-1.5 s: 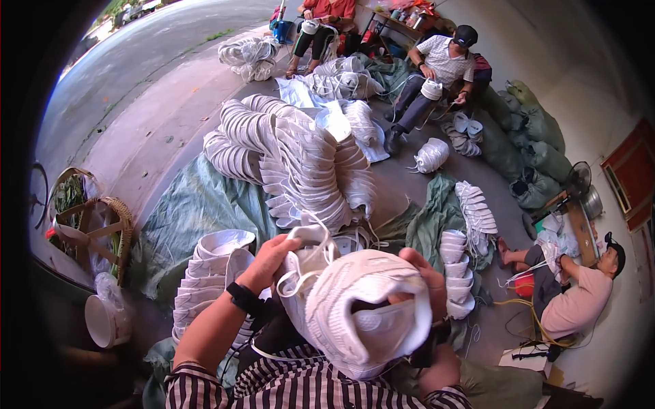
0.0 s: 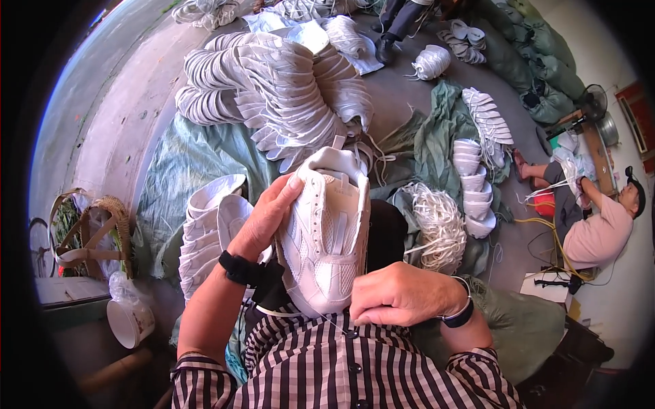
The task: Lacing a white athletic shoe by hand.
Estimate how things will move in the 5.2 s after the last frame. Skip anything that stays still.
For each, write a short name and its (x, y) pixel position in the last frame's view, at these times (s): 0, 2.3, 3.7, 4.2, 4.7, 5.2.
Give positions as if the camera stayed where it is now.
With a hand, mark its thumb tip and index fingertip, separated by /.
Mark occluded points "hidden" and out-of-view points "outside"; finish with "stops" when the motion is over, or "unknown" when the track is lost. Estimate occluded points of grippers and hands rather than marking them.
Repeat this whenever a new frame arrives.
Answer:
white athletic shoe upper: (324, 237) (321, 231) (328, 243) (333, 237) (339, 236) (338, 233)
left hand: (299, 177)/(309, 178) (305, 182)/(312, 177) (346, 227)/(349, 181) (342, 233)/(339, 179) (356, 246)/(340, 180) (345, 283)/(330, 213)
right hand: (363, 318)/(356, 315) (347, 239)/(331, 221) (350, 183)/(358, 169) (367, 193)/(376, 178) (367, 335)/(353, 328) (368, 245)/(375, 214)

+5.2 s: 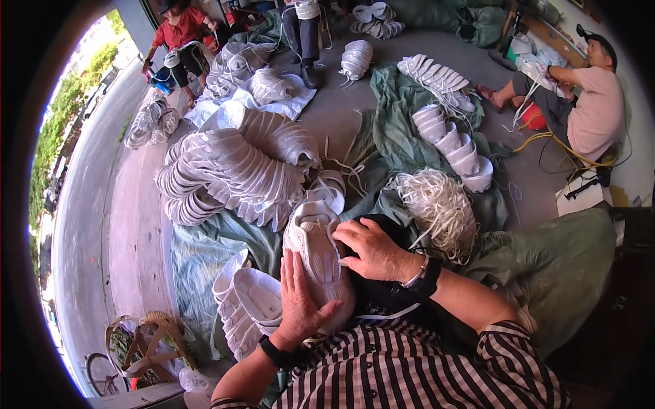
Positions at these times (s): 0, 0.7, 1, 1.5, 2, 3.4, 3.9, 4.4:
flat white shoelace: (391, 315) (391, 315) (391, 315) (360, 326) (380, 256) (369, 292) (376, 290) (382, 248)
left hand: (341, 303)/(296, 253) (338, 322)/(310, 277) (338, 317)/(318, 274) (318, 328)/(316, 313) (309, 304)/(318, 308) (340, 307)/(341, 302) (356, 300)/(357, 294) (347, 301)/(344, 296)
right hand: (346, 262)/(335, 235) (331, 274)/(315, 258) (337, 279)/(323, 261) (385, 320)/(382, 317) (475, 196)/(477, 202) (372, 240)/(356, 243) (376, 236)/(353, 255) (348, 291)/(341, 286)

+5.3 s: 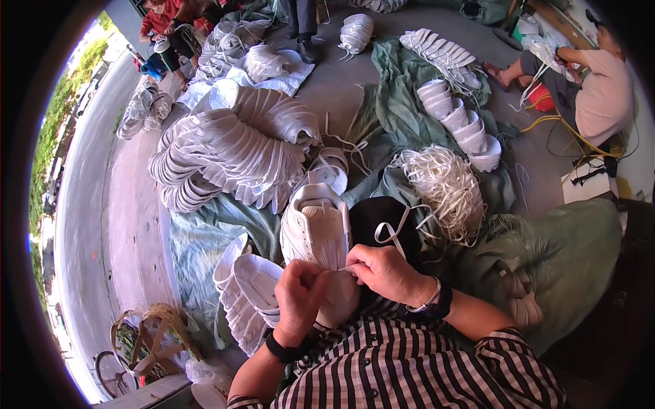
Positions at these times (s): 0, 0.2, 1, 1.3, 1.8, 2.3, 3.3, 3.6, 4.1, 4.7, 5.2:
white athletic shoe upper: (318, 248) (317, 247) (315, 246) (318, 245) (312, 247) (318, 253) (318, 253) (320, 254) (319, 242) (329, 239) (321, 233)
flat white shoelace: (387, 234) (387, 233) (402, 243) (405, 246) (407, 244) (358, 257) (361, 268) (351, 269) (351, 274) (295, 276) (290, 281)
left hand: (322, 275)/(313, 276) (327, 273)/(316, 275) (322, 278)/(324, 271) (317, 275)/(317, 272) (315, 273)/(302, 281) (132, 287)/(138, 284) (152, 278)/(156, 277) (336, 242)/(338, 240) (345, 260)/(337, 264) (358, 264)/(353, 261) (350, 253)/(356, 252)
right hand: (352, 265)/(351, 262) (351, 265)/(353, 262) (338, 271)/(339, 266) (344, 275)/(341, 266) (348, 278)/(352, 273) (501, 183)/(492, 176) (498, 196)/(499, 187) (362, 252)/(360, 248) (359, 270)/(364, 272) (363, 262)/(367, 272) (362, 262)/(357, 249)

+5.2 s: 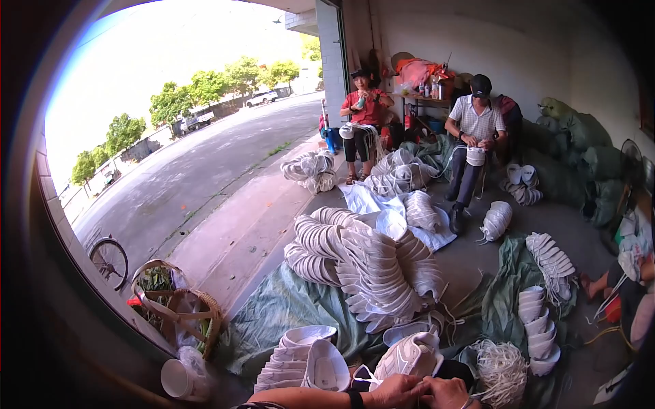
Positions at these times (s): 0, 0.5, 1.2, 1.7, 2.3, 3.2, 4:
flat white shoelace: (364, 378) (424, 404) (427, 407) (422, 393) (431, 403) (413, 400) (406, 395)
left hand: (421, 385)/(422, 387) (419, 384)/(415, 384) (415, 390)/(411, 388) (420, 376)/(420, 381) (403, 368)/(402, 372) (393, 393)/(390, 392) (397, 389)/(391, 389)
right hand: (422, 394)/(426, 385) (423, 397)/(424, 388) (421, 396)/(420, 390) (425, 390)/(426, 385) (576, 366)/(573, 369) (439, 366)/(428, 371) (413, 392)/(404, 387)

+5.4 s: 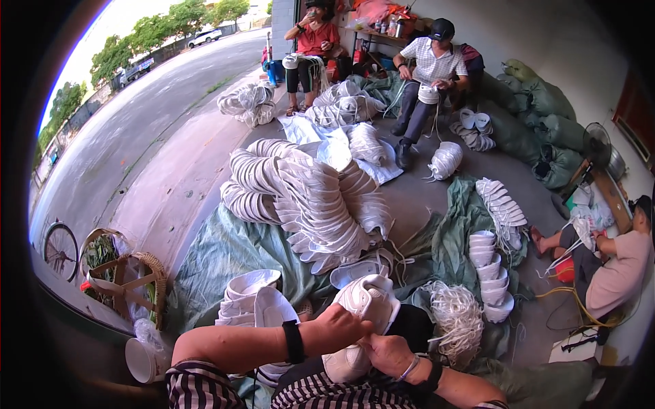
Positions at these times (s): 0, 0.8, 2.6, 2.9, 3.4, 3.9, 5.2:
white athletic shoe upper: (360, 322) (363, 324) (376, 321) (382, 324) (382, 324) (363, 323) (357, 318)
flat white shoelace: (364, 343) (385, 311) (477, 330) (478, 314) (398, 334) (378, 329) (384, 335)
left hand: (357, 334)/(360, 326) (358, 341)/(360, 333) (389, 338)/(404, 309) (413, 329)/(415, 335) (365, 328)/(370, 322) (353, 344)/(347, 339) (364, 354)/(365, 347)
right hand: (362, 341)/(362, 339) (408, 283)/(405, 290) (589, 202)/(584, 192) (603, 214)/(591, 203) (422, 331)/(414, 343) (372, 343)/(375, 352) (399, 328)/(398, 339)

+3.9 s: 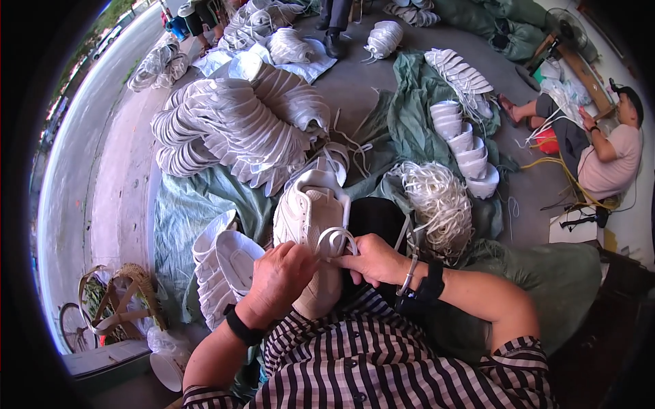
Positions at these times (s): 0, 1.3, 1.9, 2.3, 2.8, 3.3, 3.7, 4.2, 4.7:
flat white shoelace: (336, 240) (343, 247) (305, 246) (343, 218) (305, 236) (386, 212) (365, 233) (332, 258) (318, 257)
left hand: (313, 268)/(304, 264) (329, 276)/(327, 268) (324, 282)/(326, 264) (315, 296)/(323, 291) (297, 266)/(301, 256) (315, 259)/(311, 251) (275, 233)/(287, 242) (118, 231)/(118, 239) (108, 238)/(116, 242)
right hand: (335, 260)/(343, 268) (358, 234)/(362, 247) (266, 204)/(280, 217) (317, 184)/(338, 199) (320, 248)/(327, 230) (320, 273)/(318, 266) (408, 209)/(408, 225) (512, 233)/(508, 242) (429, 222)/(422, 218)

